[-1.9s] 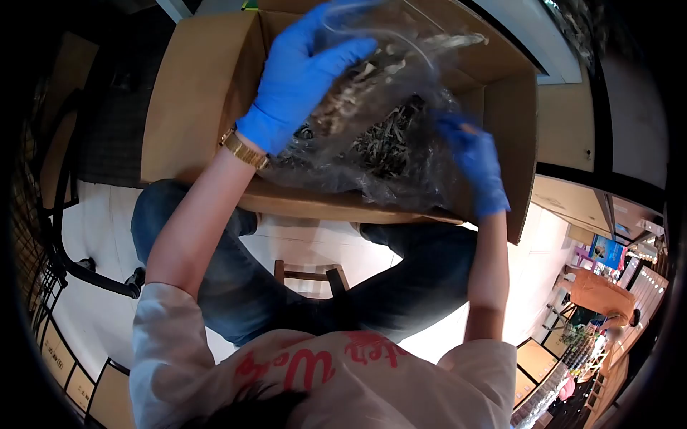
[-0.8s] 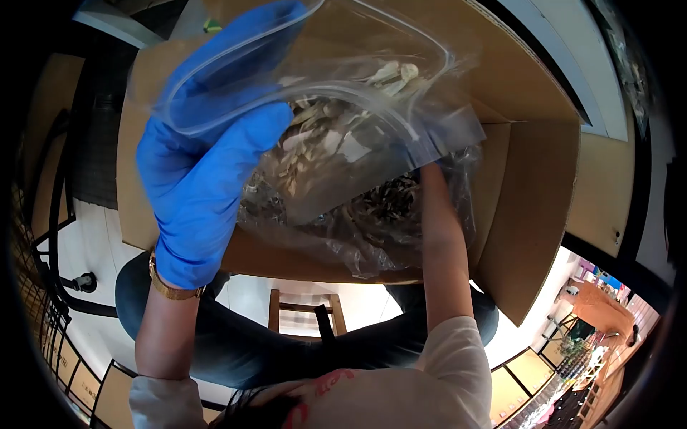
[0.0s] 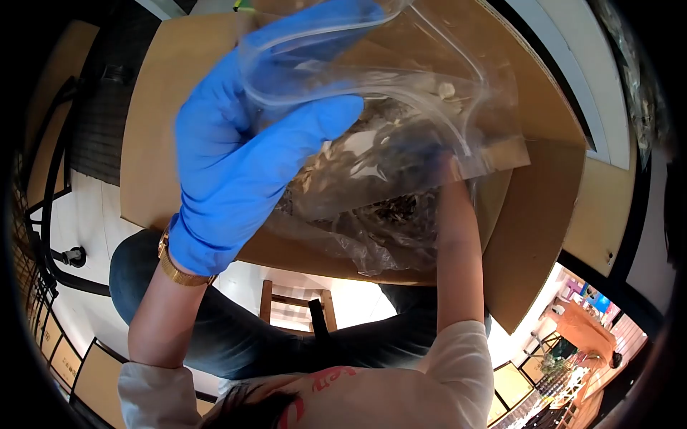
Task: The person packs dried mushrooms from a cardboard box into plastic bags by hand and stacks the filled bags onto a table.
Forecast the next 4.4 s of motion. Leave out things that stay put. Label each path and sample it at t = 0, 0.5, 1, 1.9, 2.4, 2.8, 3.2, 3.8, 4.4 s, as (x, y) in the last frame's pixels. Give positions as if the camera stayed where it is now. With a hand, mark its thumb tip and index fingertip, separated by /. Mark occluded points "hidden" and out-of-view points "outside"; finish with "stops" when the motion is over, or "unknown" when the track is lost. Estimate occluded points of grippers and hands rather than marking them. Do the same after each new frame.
clear zip bag of dried mushrooms: (381, 129) (360, 141) (313, 162) (315, 215) (371, 229) (397, 227) (364, 232) (358, 235) (361, 223)
handful of dried mushrooms: hidden hidden hidden (425, 180) (531, 239) (518, 235) (419, 203) (386, 220) (390, 206)
left hand: (340, 112)/(331, 15) (346, 138)/(360, 55) (271, 151)/(284, 130) (292, 182)/(291, 131) (345, 229)/(371, 156) (372, 236)/(401, 170) (364, 219)/(389, 147) (352, 228)/(383, 178) (328, 219)/(363, 154)
right hand: (394, 141)/(402, 127) (389, 149)/(400, 133) (388, 161)/(399, 141) (404, 207)/(414, 177) (529, 249)/(556, 218) (516, 241)/(549, 218) (396, 242)/(430, 199) (372, 259)/(370, 235) (414, 233)/(432, 195)

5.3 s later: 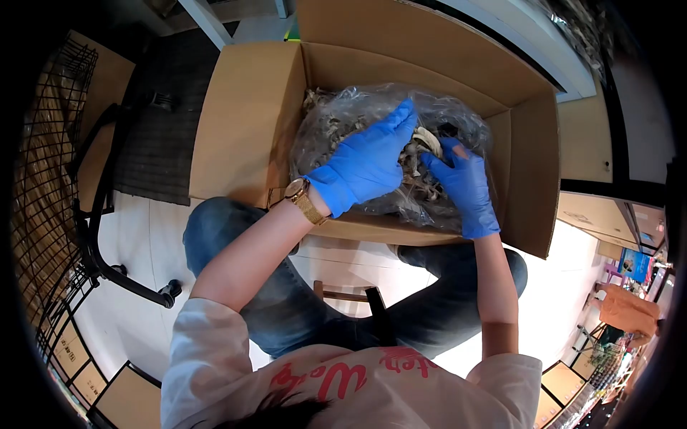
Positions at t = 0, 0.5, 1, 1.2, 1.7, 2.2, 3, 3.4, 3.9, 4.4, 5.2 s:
clear zip bag of dried mushrooms: (408, 163) (413, 165) (409, 153) (420, 165) (448, 164) (395, 170) (338, 121) (341, 124) (346, 123) (359, 143) (372, 162)
handful of dried mushrooms: hidden hidden hidden hidden hidden hidden hidden hidden hidden (423, 155) (491, 124)
left hand: (389, 159)/(413, 113) (391, 152)/(411, 103) (371, 128)/(400, 70) (385, 128)/(407, 67) (404, 155)/(436, 82) (368, 141)/(384, 86) (293, 92)/(315, 65) (301, 97)/(321, 75) (301, 101)/(321, 77) (333, 109)/(338, 100) (373, 128)/(386, 109)
right hand: (426, 161)/(436, 144) (437, 147)/(437, 146) (453, 125)/(452, 135) (456, 132)/(457, 143) (502, 144)/(498, 154) (463, 147)/(459, 151) (386, 161)/(391, 141) (387, 153)/(383, 133) (394, 153)/(393, 143) (412, 165)/(421, 151) (460, 117)/(501, 108)

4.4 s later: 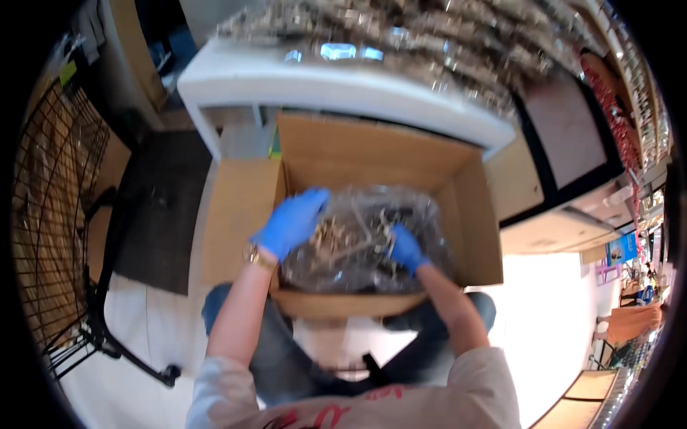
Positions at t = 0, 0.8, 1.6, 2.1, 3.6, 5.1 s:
clear zip bag of dried mushrooms: (335, 234) (346, 247) (355, 249) (366, 245) (339, 216) (348, 245)
handful of dried mushrooms: (386, 236) (421, 201) (374, 236) (374, 240) hidden hidden
left hand: (315, 212)/(317, 205) (343, 222)/(351, 207) (348, 223)/(354, 208) (351, 227)/(363, 209) (310, 211)/(324, 192) (333, 222)/(340, 206)
right hand: (379, 246)/(384, 234) (399, 202)/(427, 188) (383, 243)/(378, 217) (395, 230)/(394, 229) (375, 259)/(368, 246) (389, 206)/(401, 178)

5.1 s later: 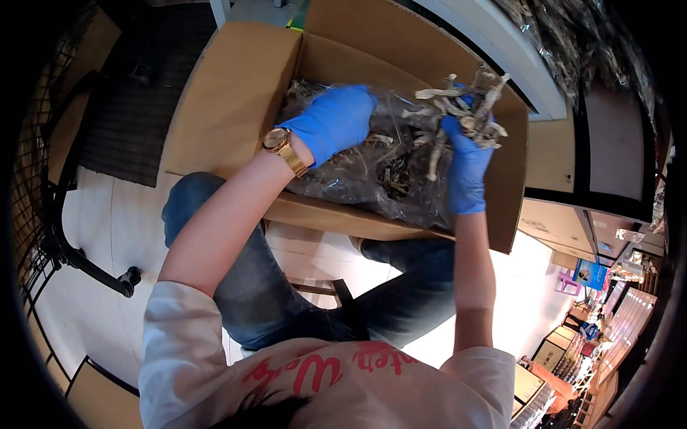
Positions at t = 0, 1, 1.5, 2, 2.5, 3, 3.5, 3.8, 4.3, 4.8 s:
clear zip bag of dried mushrooms: (365, 152) (373, 145) (370, 156) (383, 142) (376, 142) (375, 144) (389, 138) (399, 131) (387, 128) (385, 136)
handful of dried mushrooms: (464, 113) (384, 132) (379, 150) hidden hidden hidden hidden hidden hidden hidden
left hand: (355, 119)/(368, 101) (356, 116)/(370, 105) (361, 128)/(380, 124) (362, 106)/(386, 95) (360, 116)/(383, 103) (369, 110)/(395, 94) (372, 101)/(401, 82) (373, 94)/(402, 75) (372, 86)/(398, 63) (381, 93)/(410, 62)
right hand: (441, 121)/(463, 95) (422, 136)/(424, 121) (405, 152)/(409, 145) (421, 142)/(421, 142) (438, 133)/(437, 123) (417, 134)/(412, 135) (437, 128)/(433, 129) (435, 118)/(432, 120) stops

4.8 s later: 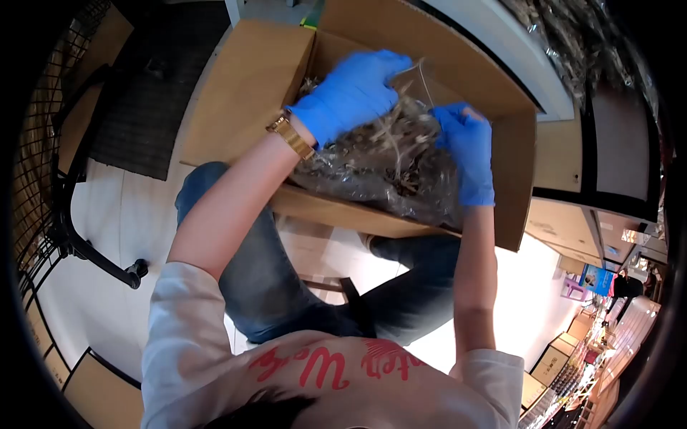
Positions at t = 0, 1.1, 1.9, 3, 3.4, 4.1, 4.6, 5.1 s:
clear zip bag of dried mushrooms: (397, 131) (444, 152) (459, 160) (467, 164) (437, 175) (425, 190) (400, 190) (399, 190)
left hand: (394, 88)/(422, 59) (419, 83)/(433, 41) (442, 126)/(451, 121) (445, 133)/(446, 88) (397, 153)/(422, 135) (407, 163)/(413, 160) (389, 162)/(384, 162) (398, 167)/(394, 165)
right hand: (442, 113)/(440, 117) (491, 140)/(477, 126) (581, 199)/(541, 135) (492, 168)/(489, 157) (463, 177)/(461, 160) (441, 178)/(444, 160) (426, 179)/(425, 170) (417, 183)/(417, 177)

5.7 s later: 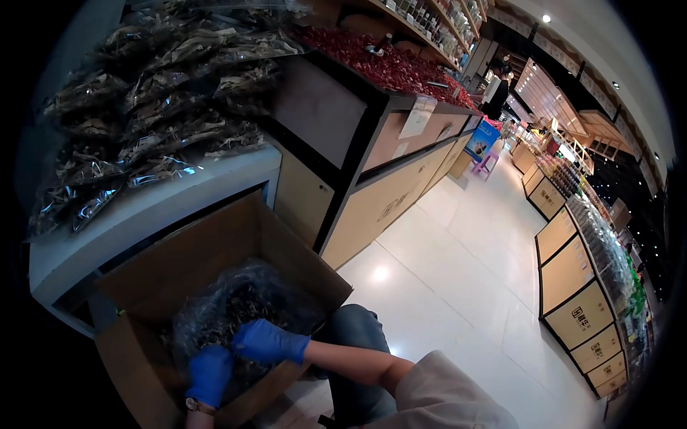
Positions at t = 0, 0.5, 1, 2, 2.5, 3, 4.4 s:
clear zip bag of dried mushrooms: (245, 367) (236, 358) (238, 364) (242, 356) (246, 362) (239, 350) (257, 351)
left hand: (226, 357)/(224, 359) (217, 354)/(216, 351) (221, 354)/(219, 357) (221, 357)/(217, 356) (228, 355)/(225, 354) (219, 351)/(216, 349) (231, 378)/(225, 379)
right hand: (245, 350)/(244, 347) (243, 339)/(244, 336) (241, 347)/(240, 342) (249, 337)/(248, 334) (242, 343)/(244, 342) (257, 330)/(244, 326) (274, 311)/(262, 306)

